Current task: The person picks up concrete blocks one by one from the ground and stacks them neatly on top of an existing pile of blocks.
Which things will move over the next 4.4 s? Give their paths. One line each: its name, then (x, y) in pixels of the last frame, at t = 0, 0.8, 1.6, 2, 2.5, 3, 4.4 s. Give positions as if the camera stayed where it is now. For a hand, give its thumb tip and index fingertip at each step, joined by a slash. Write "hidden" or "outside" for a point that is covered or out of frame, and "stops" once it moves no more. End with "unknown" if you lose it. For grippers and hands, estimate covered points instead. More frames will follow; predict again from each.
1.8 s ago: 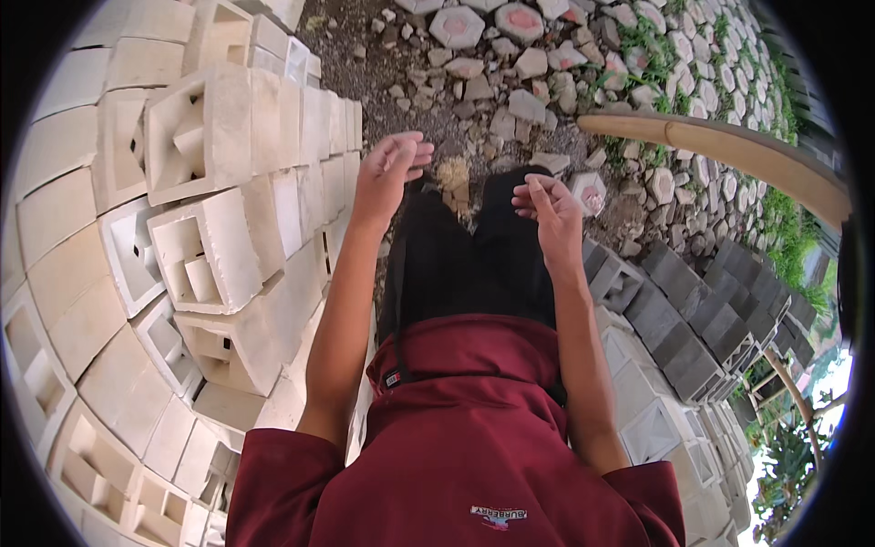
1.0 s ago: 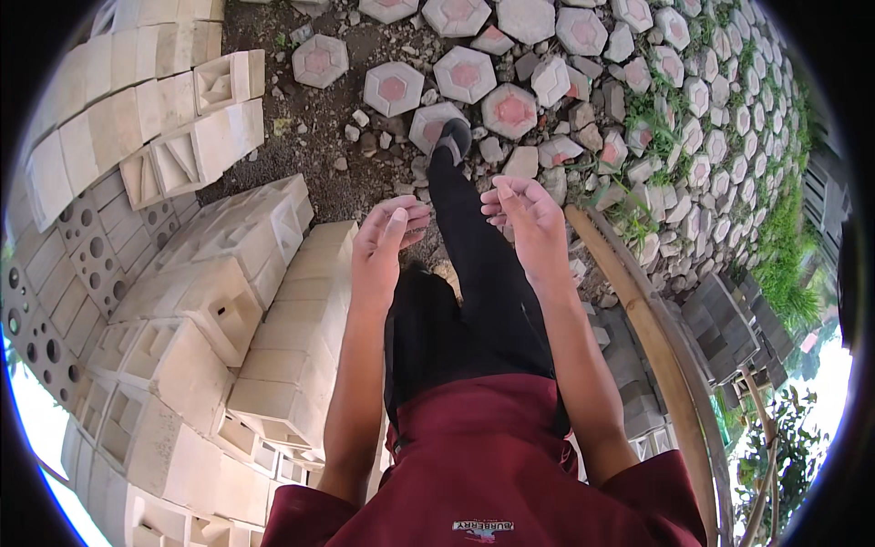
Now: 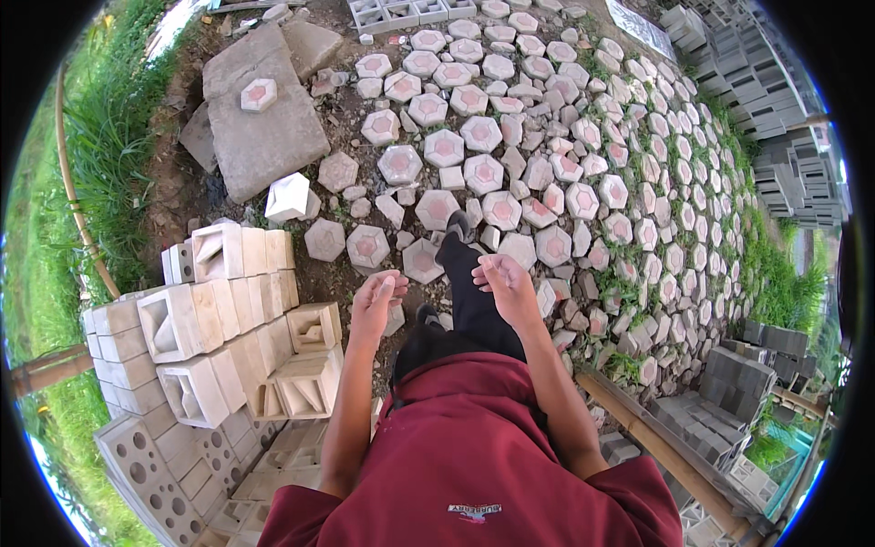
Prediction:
left hand: (389, 279)/(398, 274) (375, 36)/(383, 40) outside outside outside outside outside
right hand: (488, 265)/(480, 265) (420, 19)/(418, 27) outside outside outside outside outside

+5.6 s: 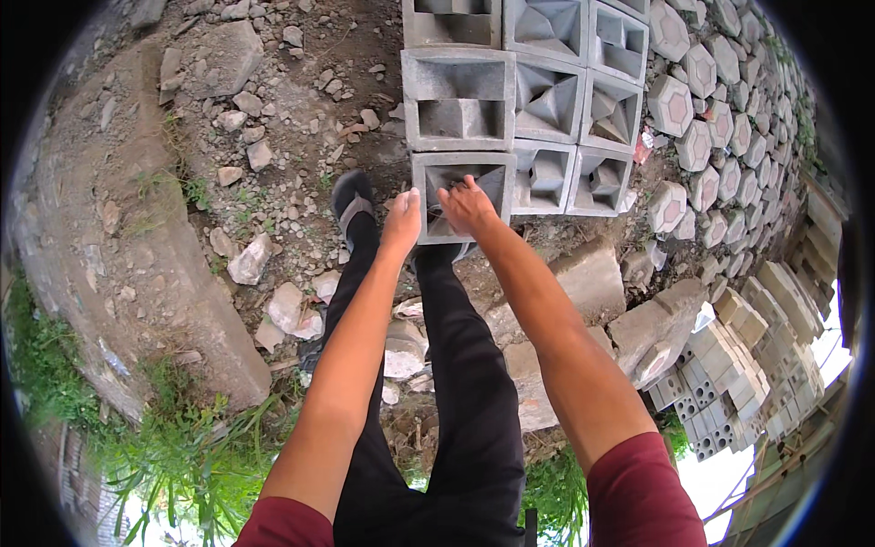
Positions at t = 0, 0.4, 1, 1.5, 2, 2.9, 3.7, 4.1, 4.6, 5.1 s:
gray concrete block with diagonal triangular pattern: (463, 197) (498, 243) outside (663, 487) (716, 482) (798, 396) (824, 351) (827, 339) (837, 320) (830, 301)
left hand: (413, 190)/(415, 195) (381, 199)/(391, 207) outside (714, 502)/(692, 475) (768, 485)/(752, 474) (830, 376)/(817, 377) unknown
right hand: (453, 211)/(450, 199) (470, 245)/(487, 231) unknown

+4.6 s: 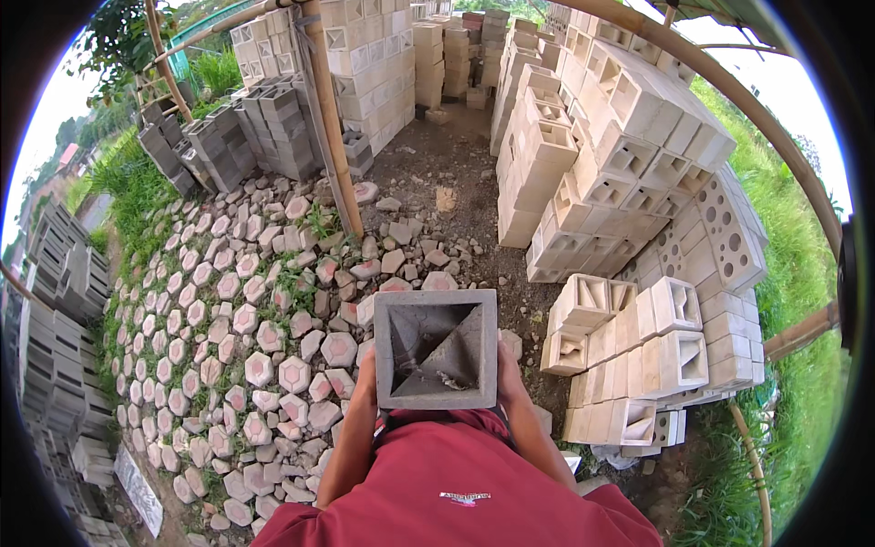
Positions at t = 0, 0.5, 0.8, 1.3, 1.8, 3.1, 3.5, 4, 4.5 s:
gray concrete block with diagonal triangular pattern: (436, 349) (438, 288) (451, 234) (451, 162) (436, 108) (373, 98) (360, 132) (352, 137) (354, 139)
left hand: (383, 344)/(400, 344) (394, 295)/(408, 298) (414, 259)/(425, 265) (418, 174)/(426, 181) (409, 123)/(417, 128) (364, 102)/(364, 114) (360, 141)/(352, 145) (354, 147)/(347, 151) (353, 144)/(344, 148)
right hand: (503, 338)/(483, 333) (482, 269)/(470, 277) (488, 214)/(480, 228) (484, 153)/(476, 163) (461, 91)/(454, 105) (384, 94)/(378, 99) (371, 128)/(366, 130) (366, 132)/(369, 128) (366, 141)/(369, 145)

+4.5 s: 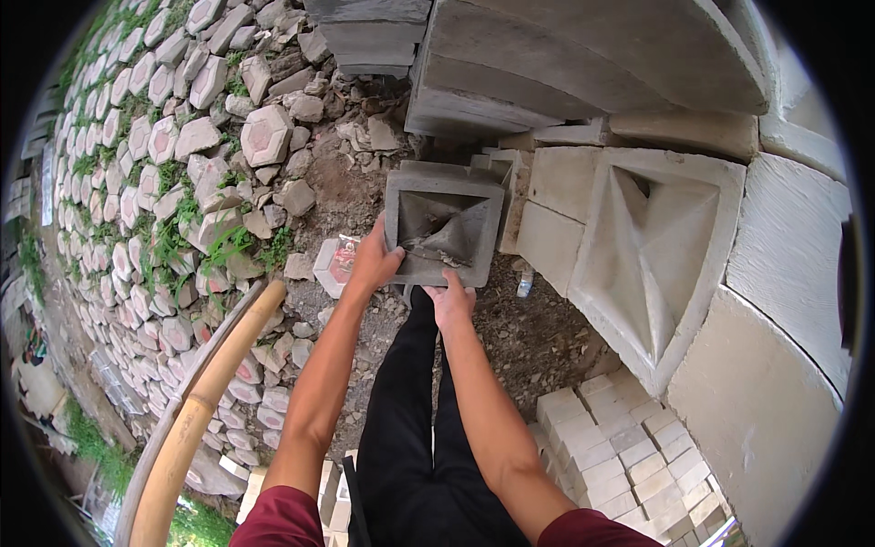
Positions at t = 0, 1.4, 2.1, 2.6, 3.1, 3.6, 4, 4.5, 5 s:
gray concrete block with diagonal triangular pattern: (442, 228) (427, 200) (427, 200) (427, 200) (427, 200) hidden hidden hidden hidden
left hand: (400, 251)/(390, 213) (324, 466)/(310, 442) outside outside outside (241, 545)/(240, 538) (211, 544)/(210, 538) (179, 535)/(178, 530) (163, 518)/(162, 513)
right hand: (445, 270)/(453, 262) (457, 387)/(464, 361) (353, 510)/(350, 492) outside outside (220, 535)/(218, 527) (187, 533)/(185, 526) (165, 527)/(163, 523) (146, 506)/(145, 502)

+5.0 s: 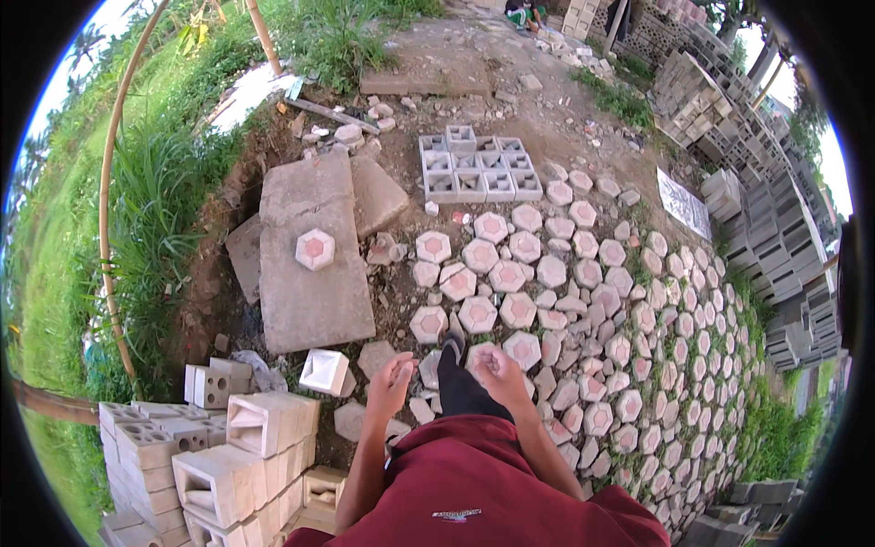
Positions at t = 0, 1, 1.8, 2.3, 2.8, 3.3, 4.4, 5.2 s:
left hand: (409, 366)/(411, 357) (414, 120)/(421, 124) (379, 84)/(383, 88) (369, 46)/(371, 51) (417, 44)/(418, 49) (443, 41)/(444, 45) (449, 133)/(449, 132) (458, 128)/(456, 139)
right hand: (478, 360)/(481, 353) (459, 136)/(462, 137) (416, 86)/(417, 91) (405, 46)/(406, 50) (437, 52)/(438, 56) (441, 58)/(441, 62) (451, 134)/(458, 134) (455, 139)/(459, 141)

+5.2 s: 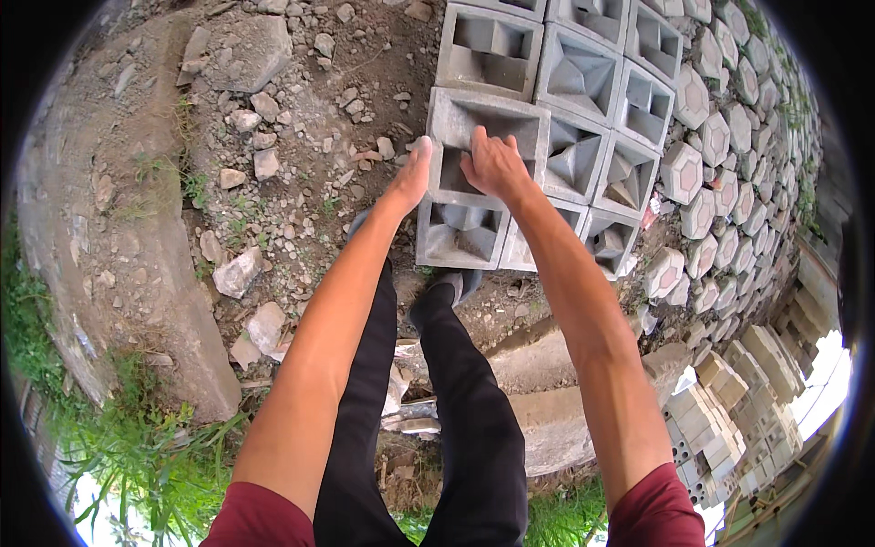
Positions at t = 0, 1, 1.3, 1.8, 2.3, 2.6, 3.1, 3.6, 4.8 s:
gray concrete block with rectangular openings: (488, 148) hidden outside outside (748, 538) (799, 460) hidden hidden hidden

